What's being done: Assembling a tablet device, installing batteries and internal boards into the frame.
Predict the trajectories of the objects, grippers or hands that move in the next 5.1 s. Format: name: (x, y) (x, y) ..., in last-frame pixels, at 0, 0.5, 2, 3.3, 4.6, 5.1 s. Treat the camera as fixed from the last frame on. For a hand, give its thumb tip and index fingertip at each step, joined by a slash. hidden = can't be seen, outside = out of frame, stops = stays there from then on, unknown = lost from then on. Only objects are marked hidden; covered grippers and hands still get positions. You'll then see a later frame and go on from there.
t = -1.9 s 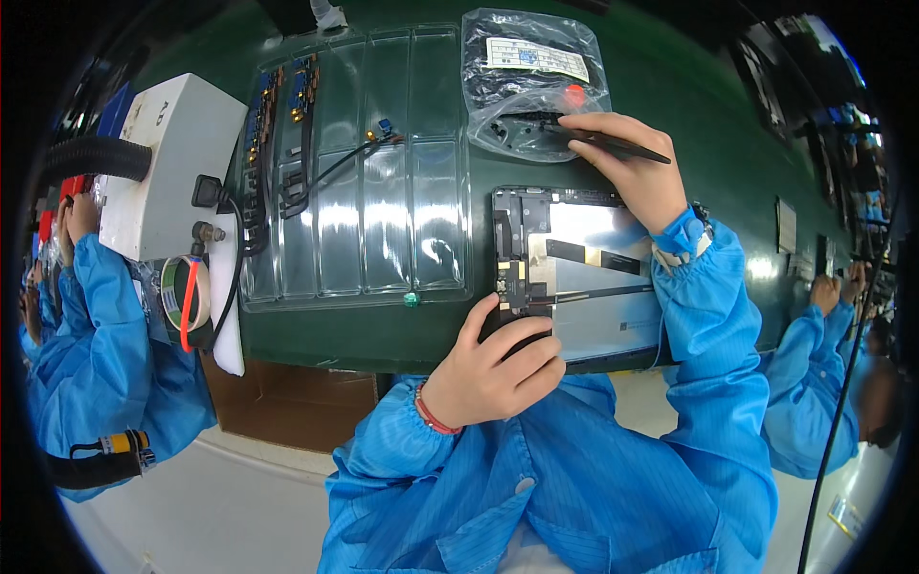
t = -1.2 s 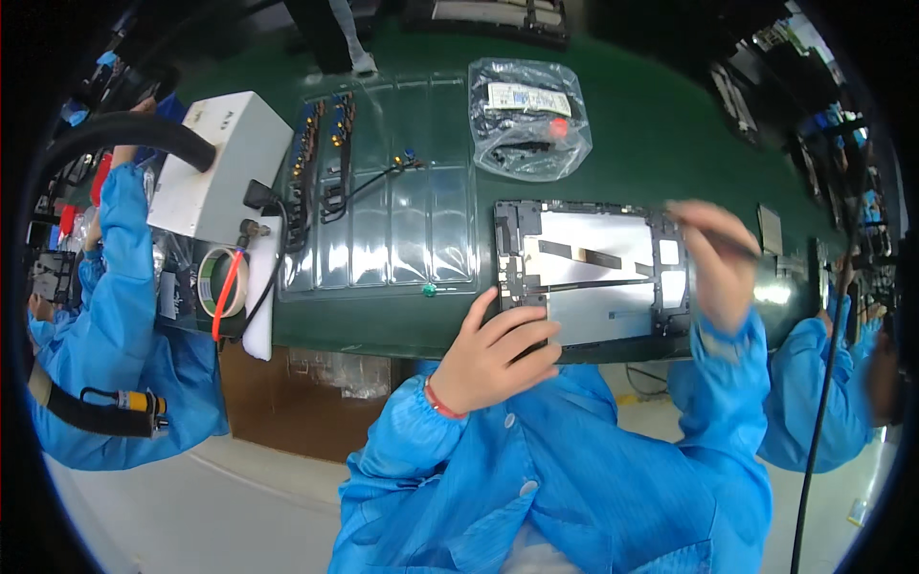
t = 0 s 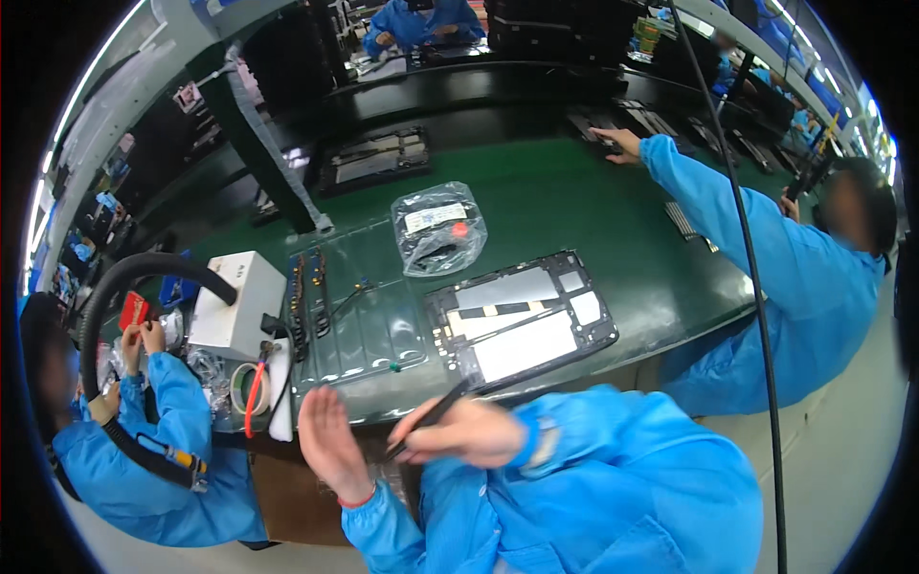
black tweezers: (434, 415) (558, 230) (581, 229) (530, 272) (489, 424) (518, 414)
black flex cable with small board: (345, 303) (345, 303) (345, 303) (434, 233) (432, 410) (479, 411)
left hand: (304, 416)/(308, 390) (487, 268)/(490, 262) (407, 331)/(401, 311) (466, 293)/(461, 279) (344, 461)/(323, 437) (453, 406)/(453, 374)
right hand: (404, 435)/(387, 431) (535, 239)/(528, 230) (561, 244)/(552, 246) (471, 289)/(464, 274) (462, 426)/(452, 415) (478, 416)/(467, 393)

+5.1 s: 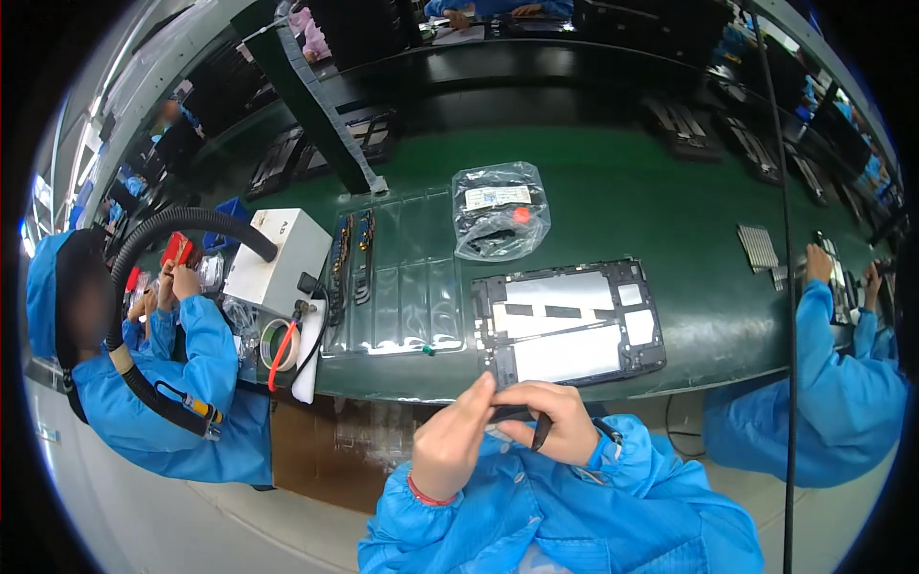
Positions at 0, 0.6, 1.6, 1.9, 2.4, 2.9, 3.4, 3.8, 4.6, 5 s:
black tweezers: (541, 430) (550, 455) (588, 296) (585, 308) (578, 323) (674, 261) (650, 294) (641, 300) (583, 291) (583, 296)
tablet frame assembly: (566, 323) (566, 323) (566, 323) (566, 323) (566, 323) (566, 323) (566, 323) (566, 323) (558, 330) (565, 343)
black flex cable with small board: (505, 412) (499, 400) hidden hidden hidden (601, 273) (597, 275) (614, 278) hidden hidden
left hand: (477, 407)/(484, 377) (484, 399)/(484, 390) (475, 326)/(488, 285) (529, 290)/(550, 236) (540, 300)/(562, 240) (538, 298)/(563, 261) (539, 299)/(564, 282) (567, 297)/(565, 300) (568, 431)/(590, 402) (566, 402)/(580, 386)
right hand: (501, 424)/(495, 398) (500, 415)/(503, 399) (597, 273)/(585, 258) (586, 288)/(572, 269) (578, 297)/(574, 277) (650, 262)/(648, 250) (643, 275)/(639, 259) (642, 279)/(637, 263) (589, 277)/(566, 266) (593, 291)/(573, 283)

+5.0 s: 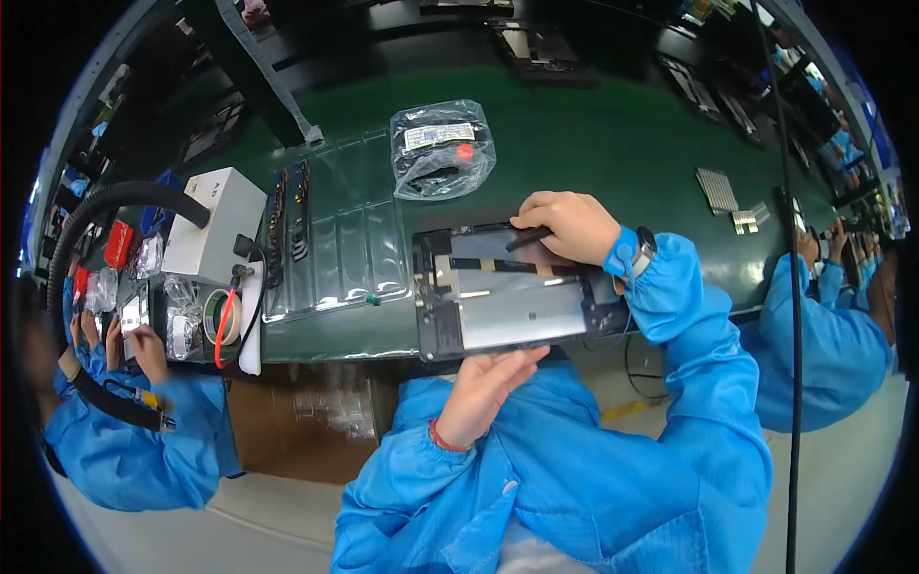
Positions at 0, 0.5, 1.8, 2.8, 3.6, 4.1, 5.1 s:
black tweezers: (530, 237) hidden hidden (700, 222) hidden hidden (527, 234)
tablet frame assembly: (514, 287) (686, 220) (491, 273) (568, 214) (670, 86) hidden hidden
black rectangular pad: hidden (496, 326) (496, 326) (591, 257) hidden hidden hidden
left hand: (520, 349)/(533, 332) (607, 317)/(638, 220) (507, 311)/(528, 304) (470, 329)/(462, 293) (494, 331)/(498, 302) (503, 326)/(504, 301) (308, 216)/(301, 203)
right hand: (540, 232)/(519, 223) (604, 170)/(592, 132) (494, 235)/(488, 221) (671, 216)/(660, 214) (646, 90)/(646, 95) (595, 81)/(588, 75) (509, 231)/(503, 221)

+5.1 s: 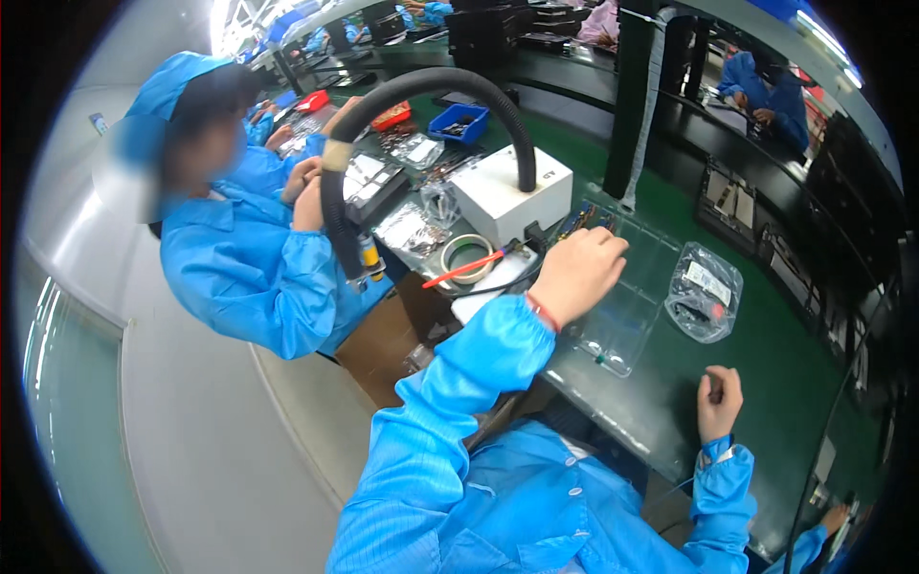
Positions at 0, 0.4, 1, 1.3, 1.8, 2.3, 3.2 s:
black tweezers: (715, 390) (721, 356) (726, 272) hidden hidden hidden hidden
left hand: (618, 262)/(620, 249) (573, 295)/(588, 277) outside outside outside outside outside
right hand: (705, 379)/(709, 370) (683, 364)/(688, 349) (711, 247)/(713, 226) (711, 274)/(689, 217) (698, 367)/(694, 334) (708, 398)/(713, 378) (702, 421)/(706, 407)

